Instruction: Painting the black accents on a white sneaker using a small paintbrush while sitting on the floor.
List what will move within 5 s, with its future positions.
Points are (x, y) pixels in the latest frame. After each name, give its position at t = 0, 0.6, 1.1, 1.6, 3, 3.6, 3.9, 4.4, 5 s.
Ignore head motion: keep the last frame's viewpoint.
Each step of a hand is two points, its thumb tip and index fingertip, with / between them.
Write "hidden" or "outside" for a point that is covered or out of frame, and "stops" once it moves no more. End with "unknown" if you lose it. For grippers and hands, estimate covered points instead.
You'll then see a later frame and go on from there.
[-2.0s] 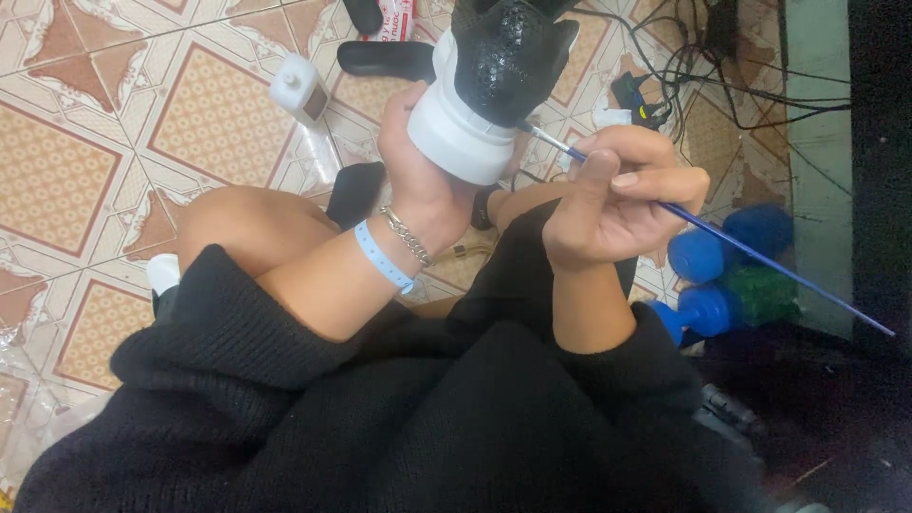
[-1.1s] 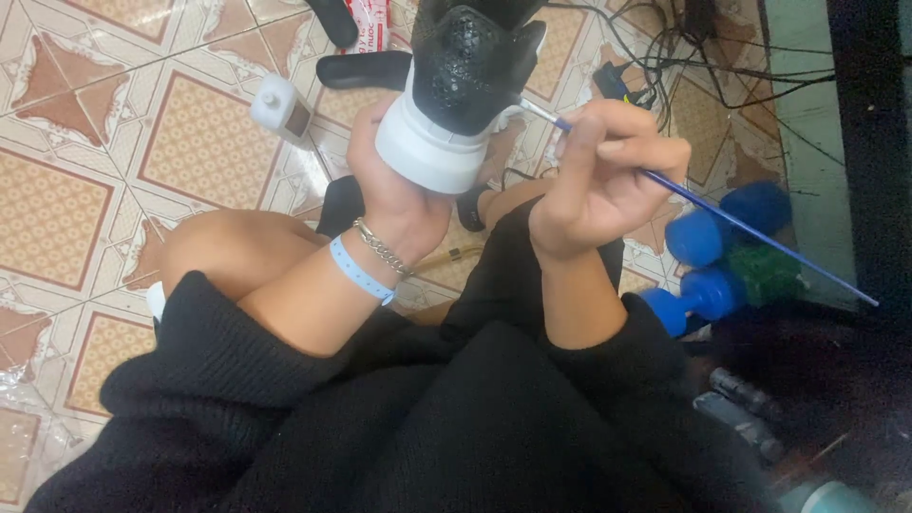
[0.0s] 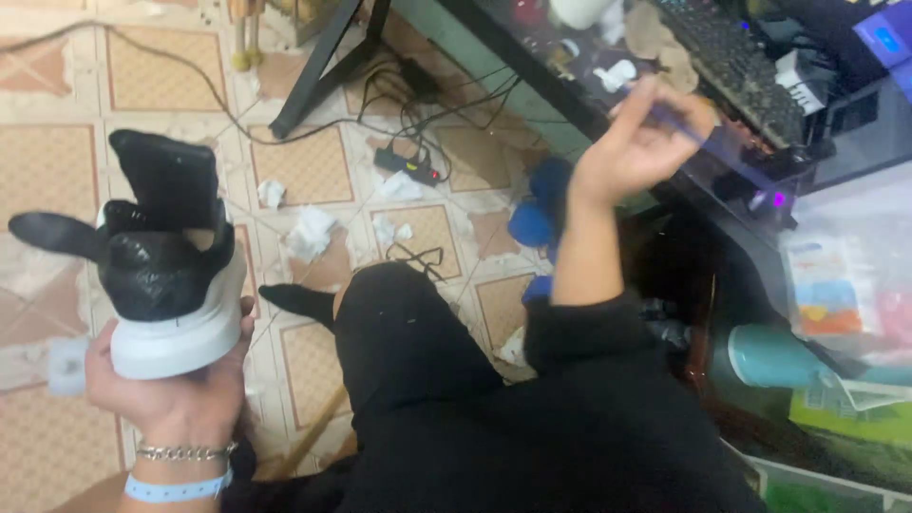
blue paintbrush: (708, 140) (712, 58) (700, 62) (588, 126) (361, 289) (370, 281) (358, 285) (376, 281) (366, 277)
left hand: (117, 314)/(162, 290) (137, 303)/(175, 282) (134, 305)/(171, 286) (130, 308)/(180, 281) (144, 313)/(171, 315) (138, 323)/(158, 345) stops
right hand: (640, 88)/(653, 99) (611, 32)/(622, 44) (618, 30)/(630, 49) (585, 105)/(591, 118) (237, 264)/(269, 288) (253, 268)/(289, 280) (247, 273)/(281, 285) (258, 271)/(296, 282) (254, 266)/(288, 279)

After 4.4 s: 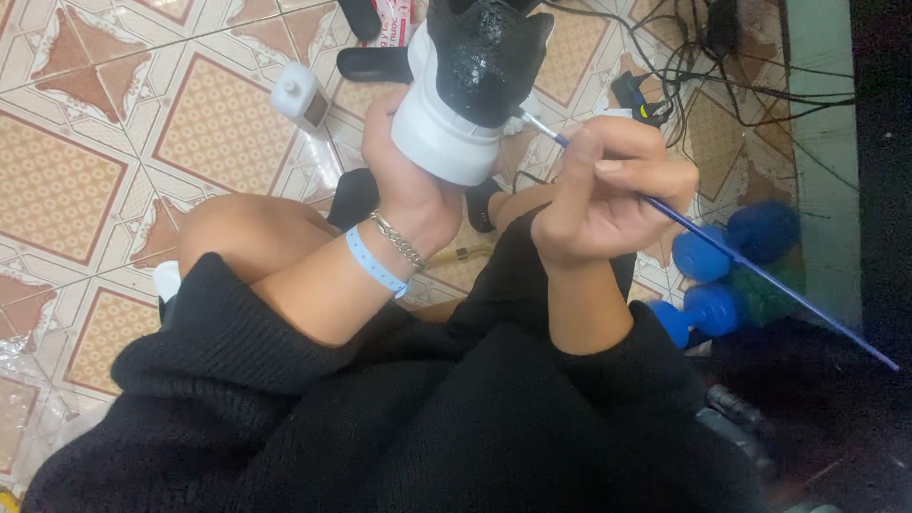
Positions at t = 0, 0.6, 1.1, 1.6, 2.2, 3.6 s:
white sneaker with black heel: (467, 83) (467, 83) (463, 80) (447, 69) (448, 69) outside
blue paintbrush: (704, 238) (697, 227) (708, 241) (676, 255) (709, 218) (764, 122)
left hand: (408, 97)/(410, 131) (407, 97)/(412, 127) (405, 93)/(418, 118) (392, 88)/(385, 58) (395, 89)/(393, 59) (304, 3)/outside
right hand: (587, 139)/(612, 176) (589, 131)/(613, 169) (603, 134)/(621, 178) (565, 134)/(588, 173) (609, 111)/(630, 151) (704, 44)/(705, 73)

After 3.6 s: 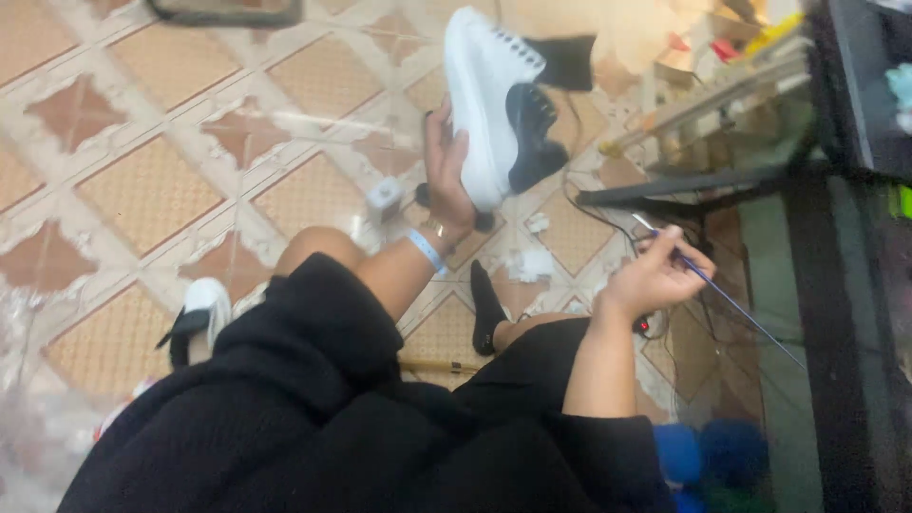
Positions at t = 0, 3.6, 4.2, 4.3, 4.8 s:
white sneaker with black heel: (499, 107) (293, 204) stops
white sneaker with black heel: (200, 322) (144, 202) (538, 197) (605, 222) (641, 215)
blue paintbrush: (717, 289) (631, 248) outside outside outside
left hand: (457, 129)/(451, 99) (201, 228)/(171, 172) (465, 144)/(510, 162) (542, 161)/(597, 195) (590, 174)/(647, 205)
right hand: (680, 231)/(679, 248) (596, 214)/(612, 223) outside outside outside

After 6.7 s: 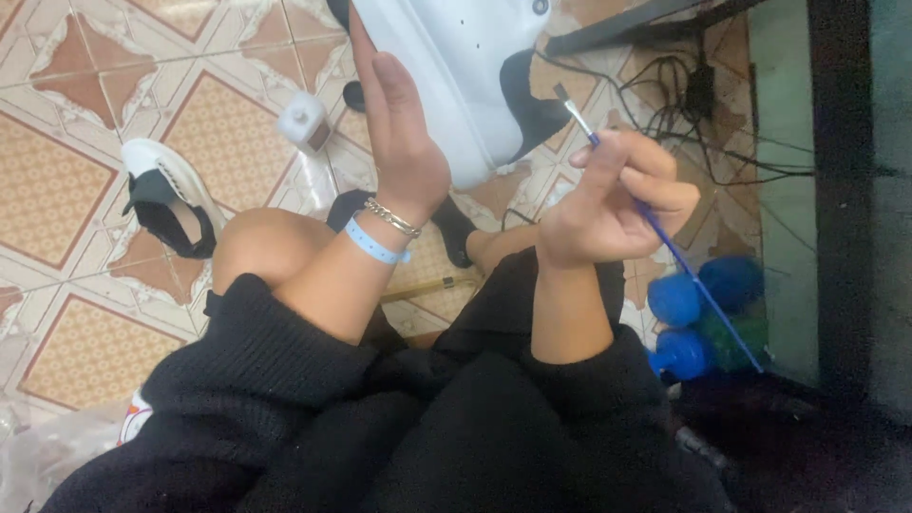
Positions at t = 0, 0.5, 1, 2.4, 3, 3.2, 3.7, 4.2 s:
white sneaker with black heel: (467, 78) (471, 98) (470, 104) (469, 96) stops
blue paintbrush: (658, 228) (652, 204) (656, 199) (661, 190) (628, 238) (621, 244) stops
left hand: (378, 65)/outside (383, 68)/(355, 17) (380, 71)/(354, 25) (382, 71)/(361, 20) stops
right hand: (615, 143)/(622, 186) (603, 137)/(620, 171) (604, 130)/(619, 163) (612, 127)/(626, 160) (567, 136)/(582, 176) stops

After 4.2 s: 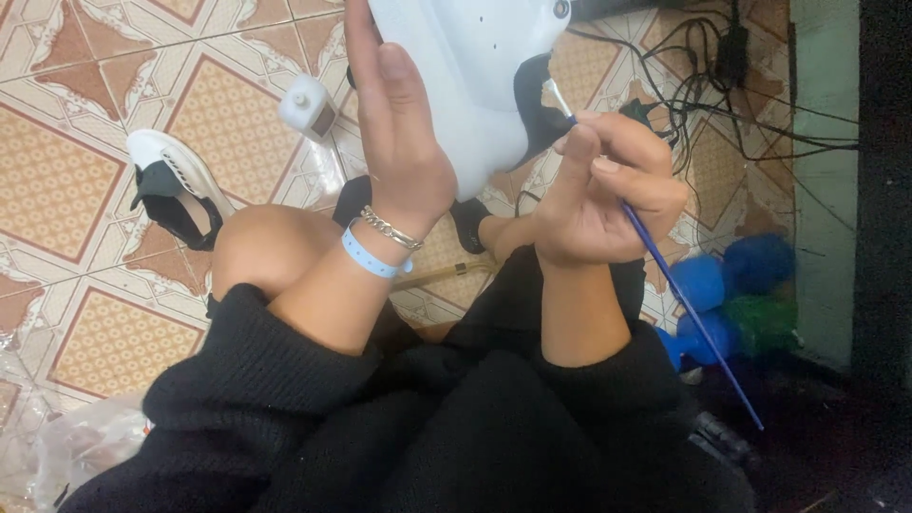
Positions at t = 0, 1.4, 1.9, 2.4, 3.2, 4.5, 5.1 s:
white sneaker with black heel: (475, 81) (469, 82) (468, 83) (468, 83) (471, 85) (483, 60) (520, 97)
blue paintbrush: (653, 251) (629, 259) (648, 257) (667, 262) (728, 191) (889, 295) outside
left hand: (384, 56)/outside (379, 54)/outside (375, 51)/outside (379, 54)/outside (380, 55)/outside (401, 41)/outside (465, 97)/(525, 87)
right hand: (586, 131)/(604, 171) (559, 140)/(580, 177) (576, 132)/(592, 174) (587, 130)/(603, 179) (636, 101)/(652, 135) (898, 199)/(907, 236) outside

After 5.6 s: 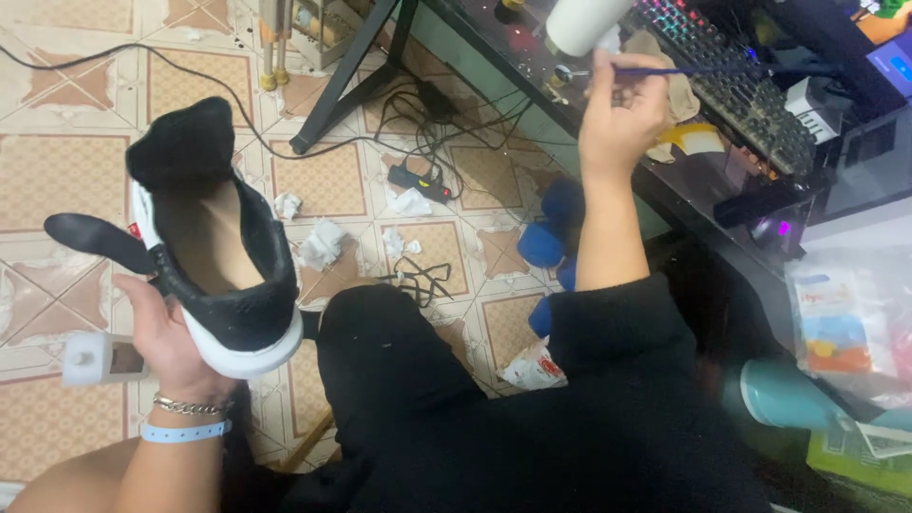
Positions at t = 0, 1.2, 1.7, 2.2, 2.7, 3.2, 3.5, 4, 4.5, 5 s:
white sneaker with black heel: (217, 242) (161, 254) (165, 265) (171, 265) (172, 267) (170, 260) (169, 260) (170, 263) (160, 268) (163, 270)
blue paintbrush: (691, 71) (332, 257) (327, 253) (322, 256) (328, 270) (346, 270) (345, 272) (334, 265) (326, 271) (344, 275)
left hand: (123, 273)/(193, 214) (17, 289)/(44, 249) (13, 297)/(42, 249) (22, 294)/(44, 247) (22, 293)/(38, 240) (38, 287)/(41, 247) (37, 287)/(30, 248) (27, 293)/(30, 249) (14, 294)/(52, 235) (28, 289)/(41, 237)
right hand: (602, 56)/(611, 59) (248, 231)/(277, 248) (242, 231)/(266, 248) (233, 238)/(259, 253) (239, 246)/(268, 261) (246, 247)/(274, 264) (247, 248)/(272, 264) (242, 245)/(270, 258) (234, 249)/(261, 264) (242, 253)/(270, 265)

